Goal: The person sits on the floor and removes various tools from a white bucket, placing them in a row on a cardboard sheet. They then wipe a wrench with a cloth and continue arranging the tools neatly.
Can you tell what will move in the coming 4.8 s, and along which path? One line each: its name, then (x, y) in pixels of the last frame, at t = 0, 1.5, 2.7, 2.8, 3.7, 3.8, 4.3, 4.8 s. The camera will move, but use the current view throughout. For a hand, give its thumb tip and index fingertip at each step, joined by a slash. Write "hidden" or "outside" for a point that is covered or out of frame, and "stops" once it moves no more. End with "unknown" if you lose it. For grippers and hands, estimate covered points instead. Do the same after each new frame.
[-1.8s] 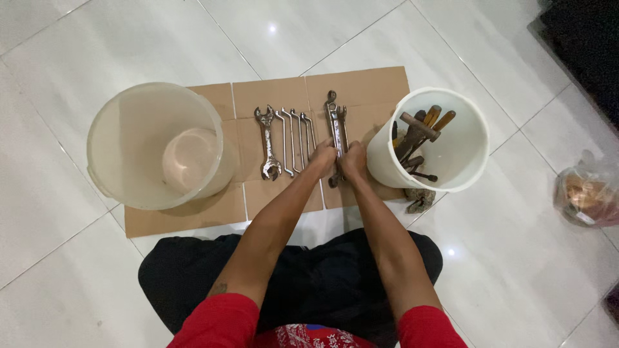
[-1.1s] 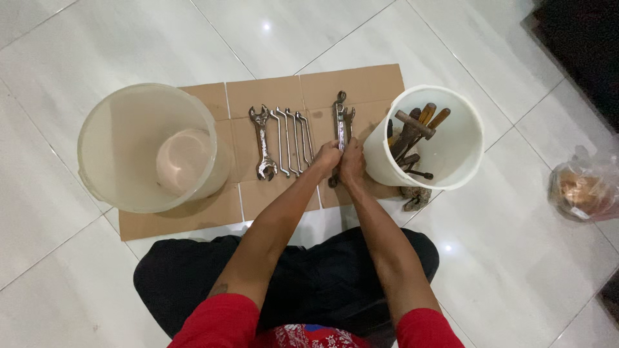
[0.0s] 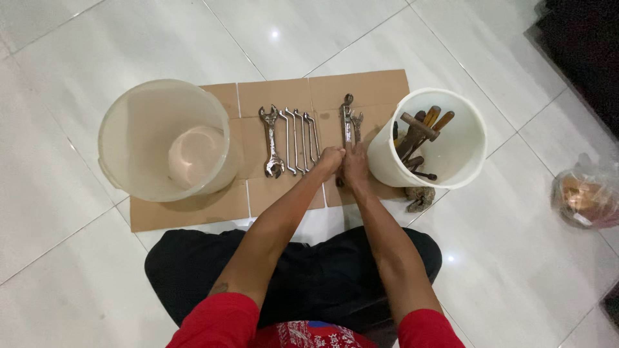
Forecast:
chrome open-end wrench: (272, 141) (275, 144) (261, 142) stops
rusty combination wrench: (357, 140) (364, 150) stops
left hand: (344, 150)/(344, 149) (265, 145)/(247, 143) (257, 143)/(255, 146) (257, 145)/(254, 147) (262, 144)/(265, 154) (263, 142)/(264, 151) (303, 131)/(303, 136) (366, 122)/(366, 125)
right hand: (343, 160)/(348, 144) (277, 156)/(285, 156) (267, 148)/(270, 155) (266, 148)/(269, 154) (263, 151)/(264, 152) (267, 153)/(269, 154) (306, 136)/(311, 129) (369, 127)/(374, 120)

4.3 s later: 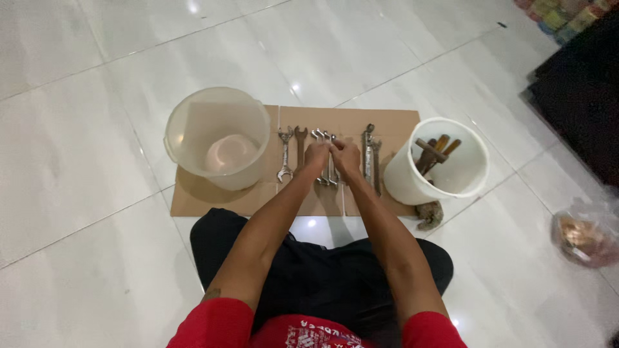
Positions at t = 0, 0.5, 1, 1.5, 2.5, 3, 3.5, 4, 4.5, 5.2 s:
slim brown-handled screwdriver: (448, 152) (448, 152) (448, 152) (447, 151) (456, 161) (468, 155) (498, 121) (429, 120) (393, 137) (370, 142)
left hand: (329, 142)/(327, 148) (384, 134)/(384, 138) (426, 140)/(428, 141) (429, 145)/(431, 140) (429, 147)/(431, 142) (427, 148)/(428, 145) (417, 132)/(418, 134) (400, 123)/(410, 130) (382, 137)/(385, 144) (366, 141)/(368, 148)
right hand: (331, 146)/(336, 142) (386, 136)/(390, 132) (439, 142)/(442, 140) (446, 154)/(462, 140) (466, 149)/(475, 144) (486, 137)/(492, 130) (514, 108)/(522, 101) (440, 126)/(447, 122) (408, 137)/(413, 131) (383, 151)/(387, 150)

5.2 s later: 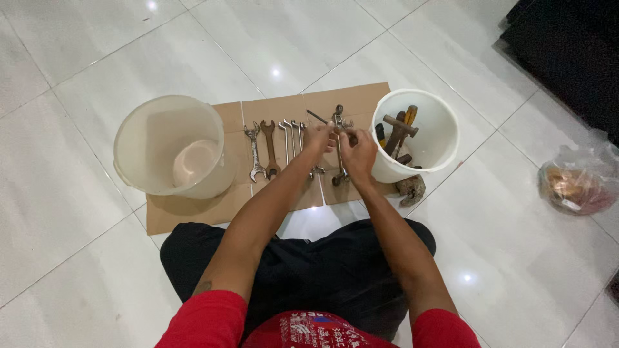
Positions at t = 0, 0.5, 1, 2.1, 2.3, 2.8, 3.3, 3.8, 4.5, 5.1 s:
slim brown-handled screwdriver: (332, 126) (336, 133) (328, 128) (319, 129) (315, 127) (309, 126) (299, 127) (305, 129) (308, 136) (302, 140)
left hand: (330, 125)/(333, 131) (337, 143)/(337, 133) (334, 132)/(331, 133) (294, 139)/(292, 137) (290, 139)/(288, 137) (289, 143)/(288, 140) (286, 144)/(286, 141) (283, 145)/(282, 143) (297, 140)/(296, 140) (298, 143)/(297, 143)
right hand: (343, 134)/(347, 132) (345, 115)/(352, 112) (337, 122)/(340, 117) (321, 144)/(320, 145) (316, 140)/(314, 141) (314, 139)/(313, 138) (304, 140)/(302, 139) (307, 143)/(304, 145) (309, 149)/(310, 147) (307, 153)/(311, 153)

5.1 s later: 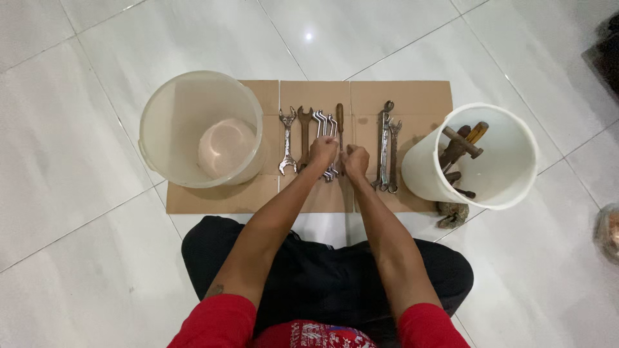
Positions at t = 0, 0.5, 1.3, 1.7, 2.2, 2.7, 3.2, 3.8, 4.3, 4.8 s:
amber-handled screwdriver: (475, 135) (475, 135) (475, 135) (464, 139) (465, 141) (464, 140) (472, 139) (472, 140) (480, 146) (487, 148)
rusty hammer: (458, 148) (458, 148) (458, 148) (445, 145) (447, 148) (444, 146) (448, 145) stops
left hand: (336, 141)/(334, 139) (349, 137)/(346, 132) (427, 139)/(428, 139) (453, 148)/(457, 147) (455, 153)/(459, 147) (454, 153)/(457, 145) (457, 154)/(461, 147) (457, 154)/(459, 140) (455, 153)/(453, 140) (458, 154)/(461, 148)
right hand: (343, 152)/(347, 151) (354, 150)/(362, 142) (437, 141)/(444, 130) (473, 150)/(484, 132) (471, 157)/(483, 129) (469, 162)/(486, 130) (482, 146)/(491, 137) (481, 148)/(488, 129) (499, 144)/(496, 146) (497, 152)/(501, 151)

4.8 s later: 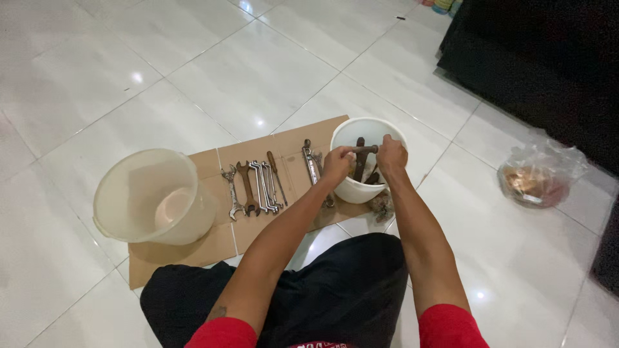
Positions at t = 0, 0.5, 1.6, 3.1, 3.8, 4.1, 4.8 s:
amber-handled screwdriver: (385, 150) (372, 146) (283, 153) (283, 184) (278, 181) stops
left hand: (351, 153)/(353, 149) (355, 152)/(354, 143) (295, 150)/(293, 146) (281, 186)/(280, 186) (281, 186)/(279, 187) (279, 189)/(276, 186) (286, 161)/(291, 164)
right hand: (382, 145)/(385, 144) (371, 131)/(376, 128) (296, 128)/(299, 132) (287, 194)/(291, 194) (281, 190)/(286, 187) (279, 191)/(289, 188) (292, 164)/(293, 158)

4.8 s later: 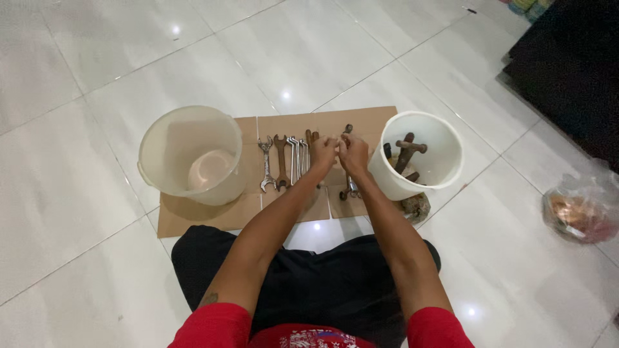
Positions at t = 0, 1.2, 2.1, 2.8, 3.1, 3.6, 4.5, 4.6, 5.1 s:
dark-handled screwdriver: (404, 148) (404, 148) (400, 147) (404, 137) (410, 134) (423, 130) (371, 129) (362, 131) (337, 147)
left hand: (335, 136)/(338, 140) (388, 147)/(384, 130) (389, 148)/(386, 131) (389, 149)/(383, 134) (390, 149)/(383, 133) (393, 146)/(386, 131) (371, 133)/(373, 124) (363, 135)/(365, 129) (339, 146)/(339, 143)
right hand: (341, 140)/(342, 134) (413, 143)/(406, 136) (399, 149)/(398, 133) (409, 148)/(407, 125) (413, 145)/(413, 121) (433, 130)/(429, 114) (380, 115)/(381, 107) (370, 120)/(370, 109) (337, 149)/(343, 153)

